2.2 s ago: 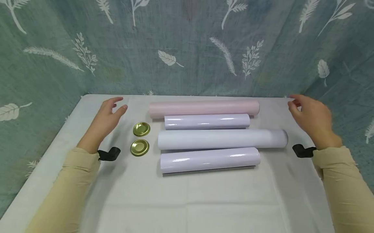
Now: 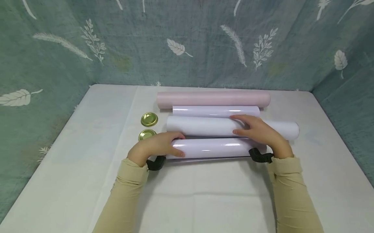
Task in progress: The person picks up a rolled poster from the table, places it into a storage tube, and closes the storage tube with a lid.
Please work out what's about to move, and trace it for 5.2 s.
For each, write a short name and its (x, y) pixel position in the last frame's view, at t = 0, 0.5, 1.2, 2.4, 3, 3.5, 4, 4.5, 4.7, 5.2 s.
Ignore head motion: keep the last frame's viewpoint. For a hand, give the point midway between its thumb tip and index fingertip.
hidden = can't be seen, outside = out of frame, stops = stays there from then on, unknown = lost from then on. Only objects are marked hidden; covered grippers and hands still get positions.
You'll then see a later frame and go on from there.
glossy lavender rolled poster: (217, 148) (206, 138) (192, 133) (176, 143) (160, 134) (146, 124) (137, 115) (136, 107) (137, 107) (139, 110)
white storage tube: (233, 128) (232, 127) (233, 131) (234, 131) (238, 129) (241, 128) (243, 127) (243, 123) (244, 122) (244, 119)
left hand: (178, 148) (164, 129) (148, 107) (139, 106) (118, 104) (100, 107) (89, 111) (92, 114) stops
right hand: (224, 125) (223, 124) (219, 128) (215, 132) (219, 130) (222, 129) (223, 127) (226, 124) (228, 124) (229, 122)

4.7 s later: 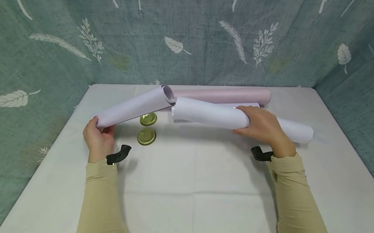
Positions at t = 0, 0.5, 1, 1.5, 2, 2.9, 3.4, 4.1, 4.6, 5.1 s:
glossy lavender rolled poster: (135, 107) (138, 109) (133, 111) (127, 111) (127, 108) (126, 104) (121, 101) (121, 98) (124, 97) (127, 103)
left hand: (90, 115) (91, 114) (88, 113) (105, 107) (133, 102) (142, 102) (147, 103) (140, 102) (135, 100) (126, 100)
right hand: (226, 122) (228, 120) (225, 121) (222, 122) (222, 121) (223, 120) (222, 121) (221, 123) (222, 124) (220, 127)

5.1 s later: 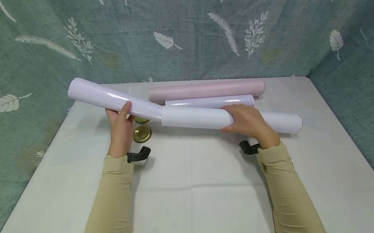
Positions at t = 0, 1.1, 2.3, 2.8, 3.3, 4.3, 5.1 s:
glossy lavender rolled poster: (118, 102) (122, 111) (131, 121) (137, 123) (141, 123) (146, 123) (153, 124)
left hand: (117, 99) (79, 104) (81, 111) (82, 111) (84, 111) (92, 109) (98, 109)

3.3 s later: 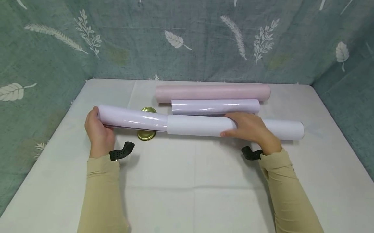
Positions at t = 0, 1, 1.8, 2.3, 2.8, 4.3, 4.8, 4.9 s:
glossy lavender rolled poster: (147, 121) (152, 121) (159, 122) (163, 123) (163, 123) (155, 123) (153, 123) (152, 123)
left hand: (91, 106) (99, 104) (105, 104) (108, 106) (114, 107) (123, 111) stops

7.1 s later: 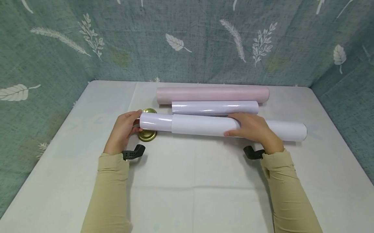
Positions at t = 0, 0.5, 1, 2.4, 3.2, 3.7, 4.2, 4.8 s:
glossy lavender rolled poster: (157, 122) (158, 122) (159, 122) (164, 123) (166, 124) (167, 124) (169, 124) (171, 123)
left hand: (136, 112) (139, 113) (142, 114) (149, 117) (154, 119) (156, 120) (160, 121) (164, 123)

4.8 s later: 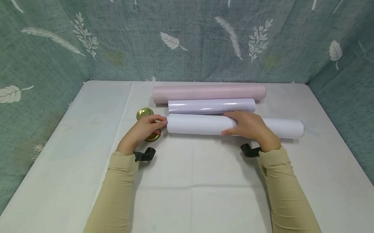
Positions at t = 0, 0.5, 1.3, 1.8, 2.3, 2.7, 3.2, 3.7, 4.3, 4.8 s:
gold metal lid: (152, 134) (152, 134) (152, 134) (152, 134) (152, 134) (150, 133) (151, 130) (152, 124) (156, 123) (161, 118)
left hand: (160, 122) (162, 123) (160, 121) (152, 121) (150, 129) (150, 134) (150, 130) (152, 122) (150, 124) (153, 121)

